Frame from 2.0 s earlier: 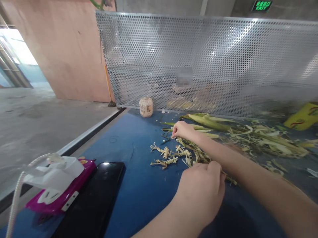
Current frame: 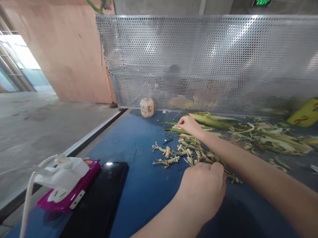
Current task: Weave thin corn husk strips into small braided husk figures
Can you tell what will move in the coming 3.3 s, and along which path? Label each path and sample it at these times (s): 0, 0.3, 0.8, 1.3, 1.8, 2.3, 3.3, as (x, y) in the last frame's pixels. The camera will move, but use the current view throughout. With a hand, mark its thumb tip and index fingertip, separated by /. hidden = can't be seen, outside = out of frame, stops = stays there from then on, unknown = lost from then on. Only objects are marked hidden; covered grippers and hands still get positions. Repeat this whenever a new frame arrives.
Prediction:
small pale corn husk scrap: (176, 127) (178, 121) (178, 126) (181, 126) (177, 124) (180, 127) (166, 121)
left hand: (223, 177)/(219, 179) (220, 179)/(218, 181) (221, 180)/(217, 182) (222, 182)/(217, 184) (224, 179)/(215, 181) (222, 182)/(214, 182) (216, 176)/(208, 181)
right hand: (176, 126)/(178, 127) (177, 120)/(179, 121) (176, 124)/(177, 123) (181, 125)/(183, 126) (176, 124)/(177, 122) (178, 126)/(179, 126) (164, 117)/(165, 115)

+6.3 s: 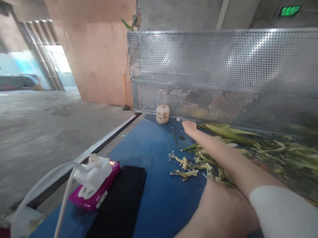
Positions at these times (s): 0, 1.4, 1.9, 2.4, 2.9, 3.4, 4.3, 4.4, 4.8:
small pale corn husk scrap: hidden hidden (240, 162) (212, 136) (224, 127) (213, 131) (301, 166) (298, 174) hidden
left hand: (241, 204)/(237, 207) (234, 204)/(241, 213) (250, 208)/(239, 212) (254, 210)/(240, 213) (255, 209)/(242, 214) (248, 210)/(241, 214) (255, 211)/(241, 214) (258, 213)/(243, 216) (265, 218)/(246, 218)

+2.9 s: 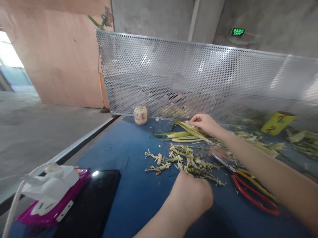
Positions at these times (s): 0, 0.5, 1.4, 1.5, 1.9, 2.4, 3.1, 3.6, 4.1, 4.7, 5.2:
small pale corn husk scrap: (190, 124) (185, 128) (239, 148) (238, 154) hidden hidden hidden hidden hidden hidden hidden
green braided husk figure: hidden hidden hidden hidden hidden hidden (196, 188) (201, 193) (213, 188) (215, 192) (215, 192)
left hand: (209, 186)/(200, 192) (206, 188)/(200, 192) (209, 187)/(200, 192) (211, 188)/(201, 193) (214, 190)/(203, 195) (214, 188)/(201, 192) (185, 158)/(186, 144) (187, 167)/(196, 168) (182, 165)/(195, 166) (188, 165)/(191, 167) (188, 166)/(189, 169)
right hand: (188, 125)/(191, 125) (185, 125)/(184, 126) (243, 146)/(242, 147) (242, 150)/(241, 153) (249, 152)/(246, 155) (250, 143)/(249, 156) (235, 148)/(232, 153) (226, 152)/(226, 158) (231, 151)/(229, 151) (234, 145)/(234, 141) (253, 148)/(254, 145)

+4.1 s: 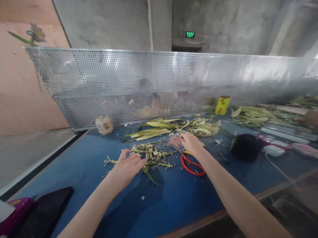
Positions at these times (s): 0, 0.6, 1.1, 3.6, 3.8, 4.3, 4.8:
pale folded corn husk strip: hidden hidden hidden hidden hidden (186, 126) (148, 147)
left hand: (132, 164)/(146, 161) (138, 162)/(143, 163) (140, 163)/(142, 165) (142, 169)/(143, 171) (142, 169)/(143, 171) (143, 169)/(144, 171) (143, 159)/(140, 148)
right hand: (180, 139)/(180, 140) (185, 133)/(186, 130) (201, 132)/(202, 129) (201, 127)/(203, 126) (193, 129)/(195, 128) (185, 128)/(186, 130) (148, 153)/(151, 154)

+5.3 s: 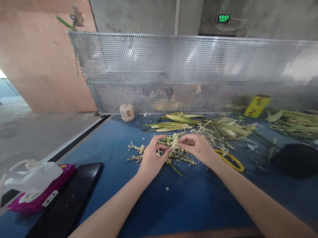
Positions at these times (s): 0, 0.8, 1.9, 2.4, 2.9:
pale folded corn husk strip: (174, 142) (173, 144) (178, 144) (186, 141) (182, 140)
left hand: (170, 149)/(165, 137) (173, 151)/(166, 138) (175, 149)/(173, 143) (184, 147)/(180, 138) (181, 149)/(178, 140)
right hand: (178, 145)/(178, 144) (189, 143)/(183, 142) (199, 141)/(195, 131) (229, 163)/(227, 162) (231, 166)/(223, 158)

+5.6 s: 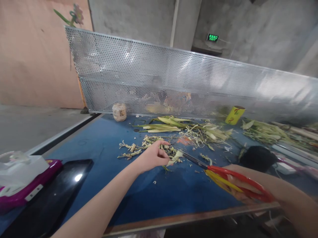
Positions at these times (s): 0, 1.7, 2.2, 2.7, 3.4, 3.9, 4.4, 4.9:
red and yellow handled scissors: (221, 175) (221, 171) (228, 155) (221, 156) (211, 160) stops
pale folded corn husk strip: (176, 157) (175, 159) (173, 157) (173, 153) (166, 147) (167, 145) (160, 145) (167, 148)
left hand: (170, 164)/(170, 146) (172, 165)/(172, 147) (170, 162)/(170, 147) (170, 157)/(170, 146) (165, 150)/(163, 139) (167, 148)/(162, 138) (158, 143)/(155, 132) (163, 146)/(156, 133)
right hand: (220, 176)/(227, 187) (217, 162)/(220, 181) (224, 145)/(226, 159) (214, 149)/(222, 159) (168, 142)/(165, 144) (167, 137)/(171, 142) (164, 146)/(170, 150) (163, 146)/(162, 148)

